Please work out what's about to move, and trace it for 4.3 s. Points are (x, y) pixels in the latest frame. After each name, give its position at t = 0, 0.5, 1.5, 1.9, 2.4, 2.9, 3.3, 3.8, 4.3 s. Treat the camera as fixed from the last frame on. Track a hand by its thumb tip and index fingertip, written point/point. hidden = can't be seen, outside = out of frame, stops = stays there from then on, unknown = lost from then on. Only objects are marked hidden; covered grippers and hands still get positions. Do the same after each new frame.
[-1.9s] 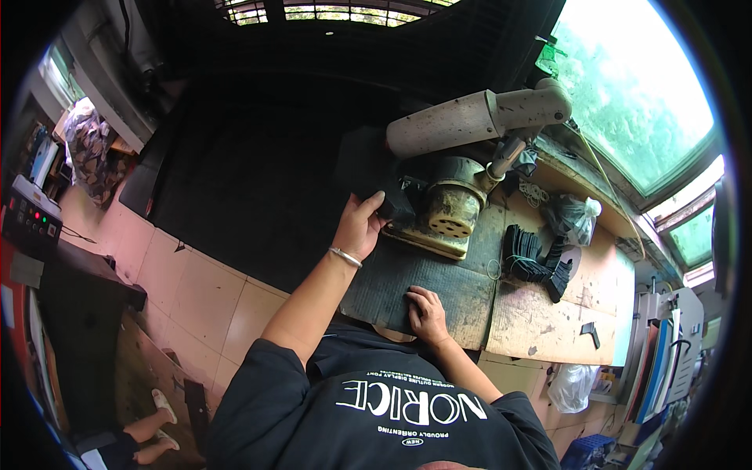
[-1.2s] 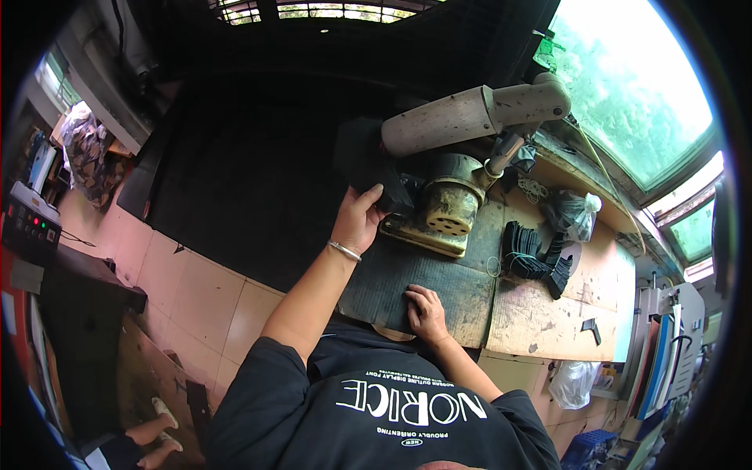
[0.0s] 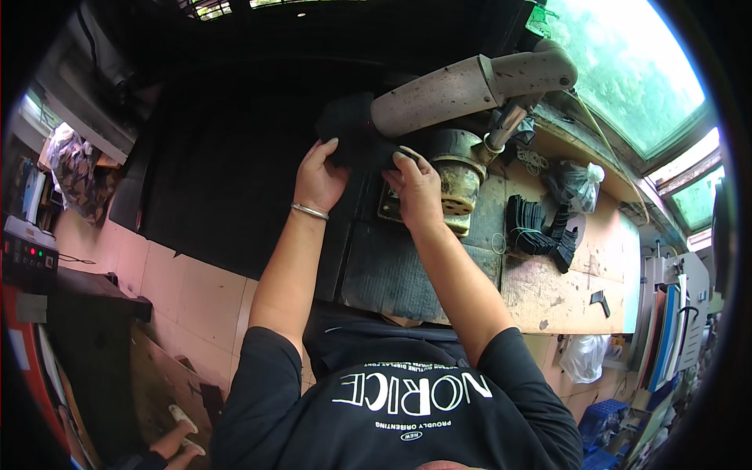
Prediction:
small stack of black fabric pieces: (356, 136) (363, 142) (365, 174) (363, 145) (363, 141) (371, 192) (387, 258) (371, 260) (398, 250)
left hand: (332, 141)/(342, 127) (340, 150)/(349, 134) (335, 177)/(341, 160) (334, 147)/(342, 134) (338, 145)/(346, 131) (343, 199)/(348, 174) (362, 264)/(369, 233) (368, 275)/(369, 235) (395, 274)/(392, 244)
right hand: (399, 156)/(396, 149) (404, 167)/(404, 157) (392, 200)/(400, 183) (392, 168)/(402, 153) (394, 169)/(401, 155) (396, 224)/(410, 199) (407, 277)/(414, 248) (383, 278)/(388, 247) (392, 271)/(388, 253)

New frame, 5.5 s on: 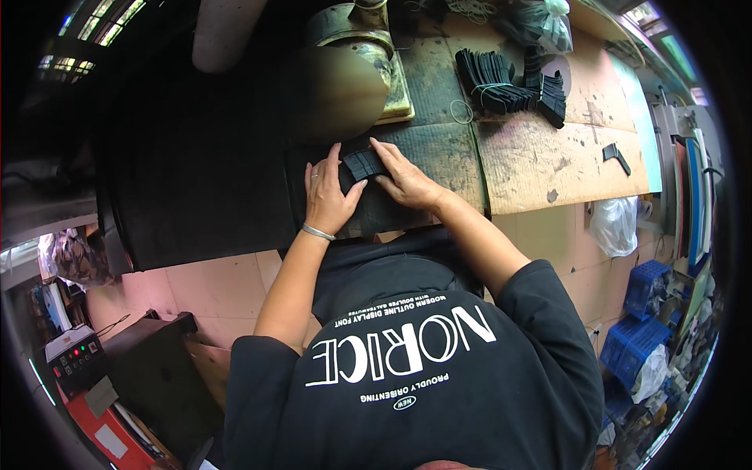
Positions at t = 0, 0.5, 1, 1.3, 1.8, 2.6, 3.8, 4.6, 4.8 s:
small stack of black fabric pieces: (362, 164) (373, 159) (354, 161) (361, 182) (343, 183) (300, 174) (320, 197) (320, 181) (328, 169)
white rubber band: (461, 110) (461, 110) (455, 110) (387, 147) (357, 160) (344, 173) (336, 183) (327, 176) (326, 171)
left hand: (362, 183)/(340, 147) (365, 182)/(353, 155) (339, 168)/(344, 152) (351, 177)/(366, 163) (362, 185)/(346, 167) (340, 169)/(324, 148) (351, 195)/(333, 171) (348, 184)/(323, 159) (333, 174)/(326, 154)
right hand: (380, 179)/(373, 139) (382, 181)/(372, 144) (446, 120)/(452, 120) (380, 160)/(380, 155) (418, 165)/(384, 151) (393, 173)/(387, 142) (361, 181)/(363, 175) (360, 193)/(362, 193) (351, 169)/(343, 161)

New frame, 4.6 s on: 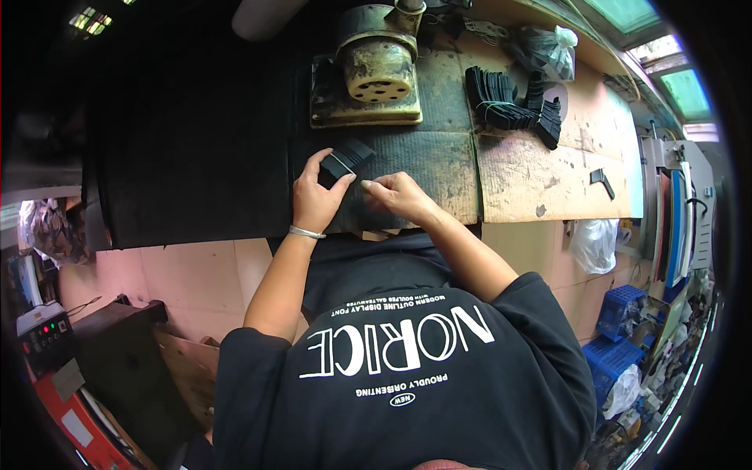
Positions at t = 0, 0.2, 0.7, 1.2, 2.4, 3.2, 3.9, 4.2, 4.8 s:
small stack of black fabric pieces: (345, 162) (355, 150) (357, 164) (312, 163) (138, 199) stops
thick stack of black fabric pieces: (496, 100) (496, 100) (496, 100) (496, 100) (488, 110) (414, 200) (385, 177) (399, 189) (404, 183)
white rubber band: (342, 163) (344, 157) (355, 155) (316, 161) (138, 183) stops
white rubber band: (496, 103) (496, 103) (496, 103) (496, 103) (485, 119) (404, 191) (394, 188) (400, 178) (410, 178)
left hand: (353, 178)/(331, 150) (343, 164)/(337, 146) (366, 177)/(352, 159) (334, 182)/(314, 164) (166, 192)/(148, 191) (387, 222)/(402, 168) (391, 205)/(366, 133) (397, 214)/(379, 156) (395, 206)/(380, 153)
right hand: (363, 188)/(363, 190) (361, 163)/(350, 155) (373, 157)/(362, 166) (362, 159)/(349, 167) (483, 134)/(514, 99) (408, 159)/(397, 161) (389, 166)/(388, 173) (390, 175)/(380, 160) (420, 181)/(416, 183)

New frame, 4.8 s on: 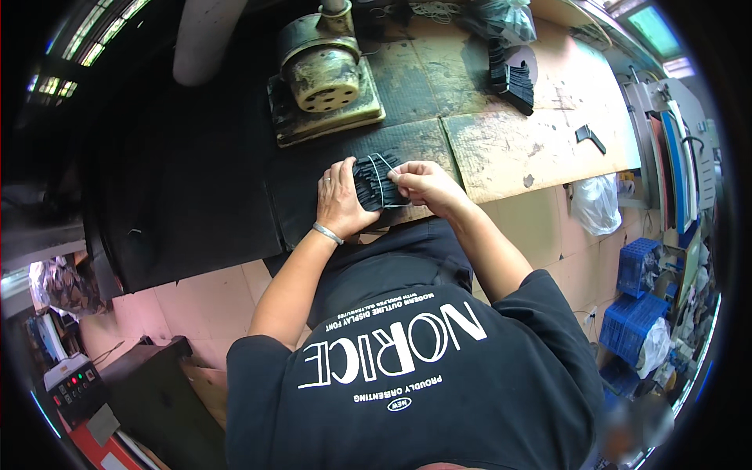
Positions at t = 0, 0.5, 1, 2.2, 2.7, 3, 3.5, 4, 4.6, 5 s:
thick stack of black fabric pieces: (378, 182) (376, 164) (369, 156) (390, 173) (382, 174) (382, 182) (385, 178) (418, 161) (451, 89) (451, 84)
white rubber band: (383, 176) (377, 158) (383, 149) (444, 82) stops
left hand: (376, 206)/(349, 158) (371, 195)/(343, 145) (369, 187)/(335, 146) (376, 210)/(369, 156) (378, 209)/(366, 148) (380, 207)/(368, 152) (376, 208)/(366, 149) (390, 199)/(382, 140) (430, 121)/(404, 68) (431, 125)/(413, 79)
right hand: (393, 177)/(391, 179) (393, 175)/(391, 177) (405, 172)/(403, 172) (389, 125)/(392, 129) (397, 101)/(397, 98) (361, 149)/(365, 146) (359, 139)/(371, 150) (458, 86)/(461, 85) (439, 131)/(431, 124) (435, 112)/(436, 116)

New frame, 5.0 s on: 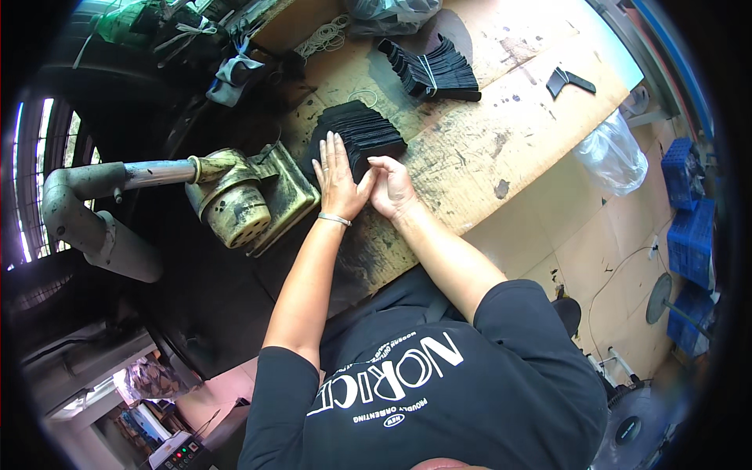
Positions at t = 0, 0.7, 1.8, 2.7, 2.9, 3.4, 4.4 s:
thick stack of black fabric pieces: (358, 135) (357, 134) (345, 221) (340, 244) (339, 256) (339, 241) (318, 225)
left hand: (377, 171)/(334, 135) (364, 170)/(345, 140) (337, 250)/(317, 216) (338, 267)/(323, 232) (337, 284)/(328, 245) (345, 257)/(310, 230) (315, 252)/(289, 228)
right hand: (371, 159)/(373, 163) (370, 159)/(362, 156) (363, 201)/(349, 181) (361, 250)/(352, 229) (360, 268)/(343, 244) (358, 253)/(333, 213) (340, 229)/(320, 203)

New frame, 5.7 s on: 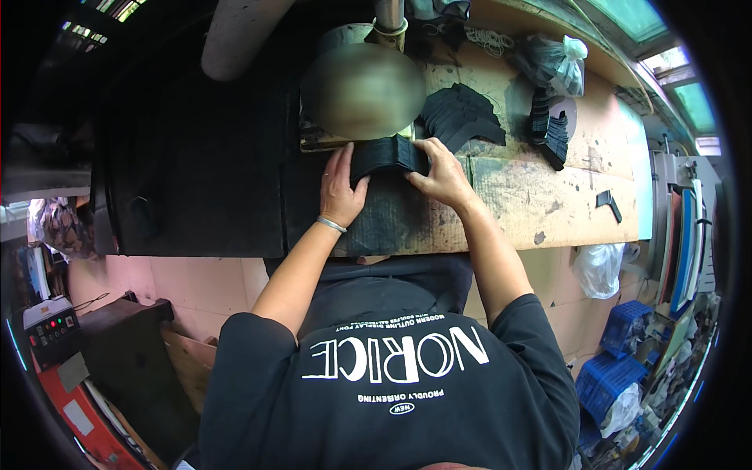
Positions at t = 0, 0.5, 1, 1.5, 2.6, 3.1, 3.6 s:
thick stack of black fabric pieces: (387, 156) (349, 197) (333, 195) (321, 185) (219, 66) (228, 57) (245, 65)
left hand: (362, 176)/(351, 145) (376, 241)/(383, 207) (361, 233)/(363, 214) (351, 233)/(354, 207) (253, 92)/(251, 71) (269, 90)/(267, 70) (283, 101)/(285, 78)
right hand: (412, 176)/(417, 141) (382, 232)/(381, 196) (356, 230)/(358, 164) (335, 221)/(344, 169) (377, 218)/(367, 211) (379, 217)/(368, 210) unknown

